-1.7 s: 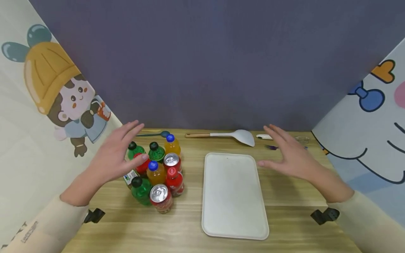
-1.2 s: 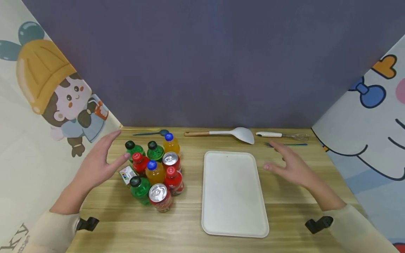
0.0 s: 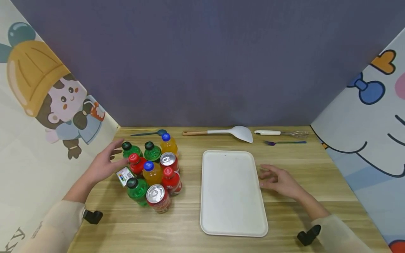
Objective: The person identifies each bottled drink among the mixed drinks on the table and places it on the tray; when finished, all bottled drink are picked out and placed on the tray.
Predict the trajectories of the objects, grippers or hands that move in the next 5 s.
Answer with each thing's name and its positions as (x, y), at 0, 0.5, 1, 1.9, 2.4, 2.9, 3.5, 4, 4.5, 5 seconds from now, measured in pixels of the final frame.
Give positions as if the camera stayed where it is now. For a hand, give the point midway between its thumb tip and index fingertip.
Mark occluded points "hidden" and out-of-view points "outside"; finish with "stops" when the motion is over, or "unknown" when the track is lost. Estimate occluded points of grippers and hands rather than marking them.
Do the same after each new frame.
green soda bottle with black cap: (131, 150) (131, 150) (132, 151) (131, 151) (126, 154) (120, 149) (114, 138) (132, 128) (168, 126) (193, 136)
left hand: (125, 149) (128, 150) (130, 151) (130, 151) (123, 152) (115, 144) (106, 130) (124, 117) (166, 115) (196, 125)
right hand: (263, 176) (260, 180) (260, 182) stops

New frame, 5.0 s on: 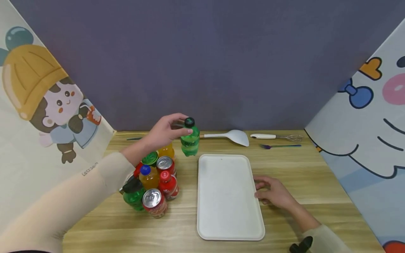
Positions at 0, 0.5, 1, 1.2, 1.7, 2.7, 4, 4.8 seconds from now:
green soda bottle with black cap: (190, 138) (203, 148) (209, 152) (212, 155) (224, 151) (242, 158) stops
left hand: (193, 128) (208, 138) (215, 143) (218, 146) (231, 142) (249, 149) (241, 139) (185, 148)

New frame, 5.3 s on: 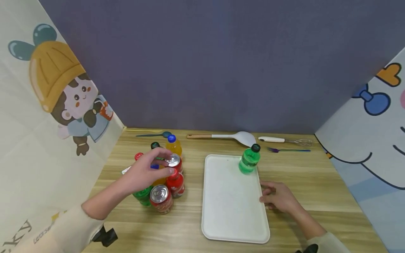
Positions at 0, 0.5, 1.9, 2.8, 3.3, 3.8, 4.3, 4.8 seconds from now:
red cola bottle with red cap: (176, 183) (176, 183) (184, 184) (185, 183) (190, 178) (196, 164) (211, 153) (228, 154)
left hand: (173, 164) (173, 176) (186, 178) (188, 177) (193, 170) (200, 153) (216, 142) (234, 144)

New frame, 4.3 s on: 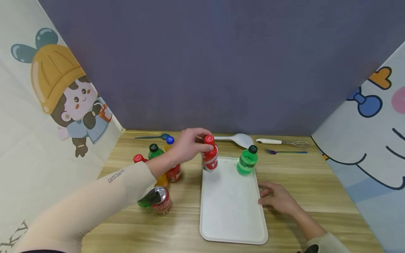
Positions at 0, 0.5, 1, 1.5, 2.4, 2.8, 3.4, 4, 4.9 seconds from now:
red cola bottle with red cap: (209, 153) (225, 155) (230, 158) stops
left hand: (214, 143) (232, 145) (238, 148) (240, 148) (233, 151) (213, 151) (171, 155) (148, 165) (136, 186)

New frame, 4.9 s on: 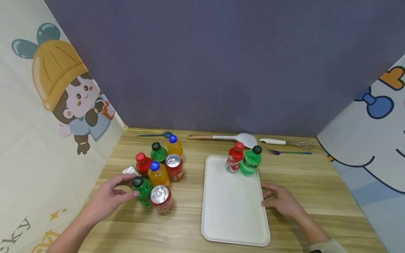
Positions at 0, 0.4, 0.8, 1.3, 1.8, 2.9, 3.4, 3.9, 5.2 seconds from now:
green soda bottle with black cap: (143, 191) (143, 191) (143, 191) (143, 191) (142, 192) (134, 183) (132, 171) (135, 154) (209, 144)
left hand: (138, 185) (140, 188) (141, 188) (144, 187) (142, 186) (129, 174) (124, 162) (127, 143) (213, 132)

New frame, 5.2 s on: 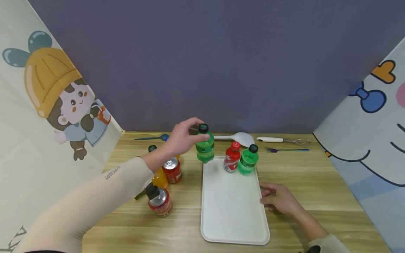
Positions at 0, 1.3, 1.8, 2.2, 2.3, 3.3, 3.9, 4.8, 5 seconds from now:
green soda bottle with black cap: (204, 144) (216, 159) stops
left hand: (209, 133) (222, 150) (222, 151) (220, 149) (220, 149) (193, 144) (155, 153) (150, 173) (150, 174)

